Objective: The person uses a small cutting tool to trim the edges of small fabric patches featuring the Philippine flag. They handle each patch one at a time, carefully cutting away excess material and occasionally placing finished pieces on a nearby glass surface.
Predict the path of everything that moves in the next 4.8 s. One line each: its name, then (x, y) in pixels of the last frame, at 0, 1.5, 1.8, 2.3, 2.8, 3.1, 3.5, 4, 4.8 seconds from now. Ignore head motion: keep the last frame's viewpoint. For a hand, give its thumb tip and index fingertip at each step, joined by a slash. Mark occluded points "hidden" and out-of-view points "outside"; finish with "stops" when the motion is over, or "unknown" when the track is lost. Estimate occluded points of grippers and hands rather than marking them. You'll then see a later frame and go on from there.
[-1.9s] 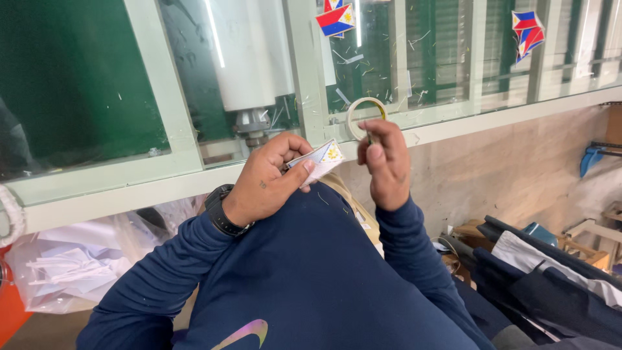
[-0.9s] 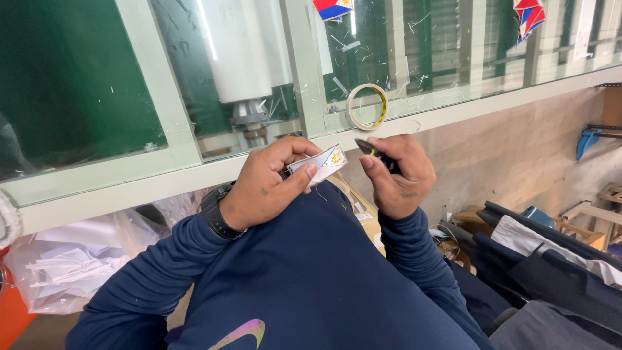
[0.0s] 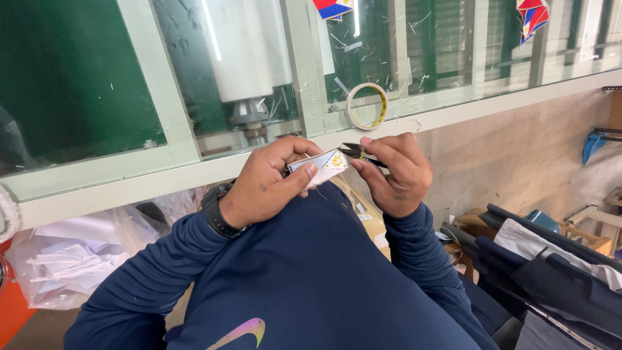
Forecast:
Philippine flag fabric patch: (319, 167) (318, 166) (320, 166) (323, 163) (323, 170) (317, 173) (318, 174) (316, 184) (318, 181)
small thread snips with black blades: (363, 155) (363, 159) (364, 159) (366, 164) (365, 168) (359, 169) (363, 173) (361, 183) (369, 169)
left hand: (313, 168)/(320, 156) (312, 171)/(318, 154) (314, 172)/(319, 154) (316, 171)/(324, 145) (320, 176)/(334, 161) (316, 173)/(328, 166) (318, 173)/(330, 170) (317, 181)/(330, 182) (316, 179)/(332, 176)
right hand: (351, 159)/(366, 139) (350, 163)/(366, 142) (350, 163)/(366, 142) (352, 168)/(371, 146) (356, 176)/(369, 153) (353, 179)/(361, 154) (355, 184)/(363, 157) (359, 194)/(361, 169) (364, 174)/(367, 159)

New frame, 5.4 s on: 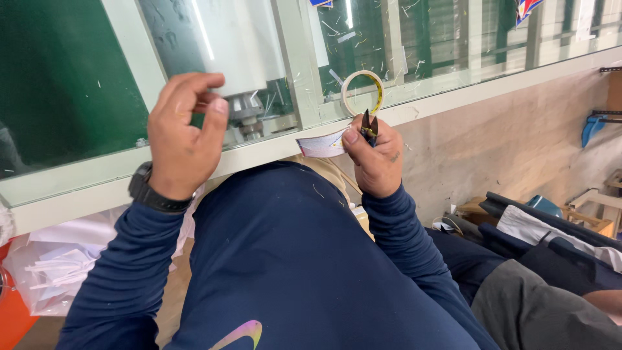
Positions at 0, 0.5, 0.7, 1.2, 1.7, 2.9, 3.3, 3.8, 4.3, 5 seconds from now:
Philippine flag fabric patch: (324, 146) (339, 136) (331, 132) (296, 117) (352, 122) (343, 125) (318, 135) (318, 129) (315, 136) (317, 139)
small thread snips with black blades: (368, 130) (385, 124) (377, 116) (355, 160) (378, 129) (370, 136) (349, 145) (343, 138) (359, 131) (353, 135)
left hand: (239, 114)/(241, 87) (195, 90)/(211, 100) (256, 137)/(242, 106) (293, 122)/(304, 138) (262, 115)/(272, 117) (299, 135)/(295, 147) (317, 109)/(316, 105) (315, 120)/(313, 122) (320, 137)/(325, 130) (322, 141)/(326, 133)
right hand: (348, 133)/(349, 140) (365, 128)/(363, 133) (359, 123)/(357, 129) (330, 157)/(330, 144) (361, 128)/(357, 133) (349, 134)/(342, 137) (331, 145)/(331, 155) (336, 140)/(323, 136) (353, 143)/(355, 116) (346, 144)/(347, 122)

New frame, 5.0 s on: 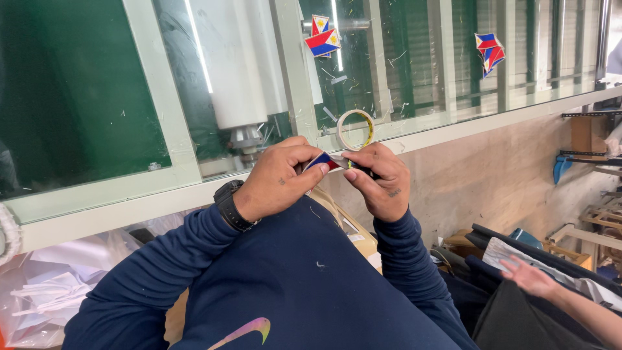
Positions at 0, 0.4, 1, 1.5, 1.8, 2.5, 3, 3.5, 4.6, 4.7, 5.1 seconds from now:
Philippine flag fabric patch: (320, 166) (319, 169) (319, 173) (312, 161) (309, 157) (306, 160) (312, 164) (310, 159) stops
small thread snips with black blades: (351, 164) (348, 164) (361, 153) (344, 165) (363, 160) (379, 147) (351, 165) (358, 155) (336, 158) stops
left hand: (324, 168)/(328, 162) (324, 170)/(327, 163) (323, 170)/(317, 168) (314, 159)/(317, 152) (311, 158)/(313, 147) (307, 157)/(307, 153) (312, 164)/(314, 156) (308, 157)/(309, 153) (314, 157)/(307, 153) stops
right hand: (344, 171)/(346, 153) (342, 171)/(343, 154) (348, 164)/(346, 139) (329, 175)/(328, 168) (349, 160)/(339, 163) (361, 147)/(356, 152) (337, 169)/(335, 164) (343, 159)/(340, 156) (338, 167)/(337, 151) stops

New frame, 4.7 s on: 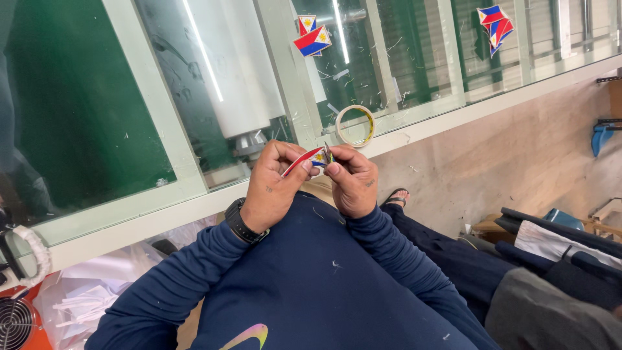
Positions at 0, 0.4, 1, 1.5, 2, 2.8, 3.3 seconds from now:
Philippine flag fabric patch: (306, 160) (304, 162) (306, 167) (307, 175) (308, 176) (309, 170) (308, 177)
small thread snips with black blades: (329, 157) (328, 158) (351, 160) (348, 167) (349, 168) (355, 151) (332, 157)
left hand: (307, 162)/(299, 158) (305, 165)/(297, 160) (305, 169)/(300, 162) (309, 176)/(303, 169) (311, 177)/(304, 170) (309, 172)/(304, 162) (307, 178)/(310, 179)
right hand: (332, 167)/(330, 151) (331, 164)/(329, 151) (351, 171)/(347, 152) (346, 178)/(345, 156) (346, 178)/(345, 158) (357, 159)/(353, 147) (322, 160)/(316, 163)

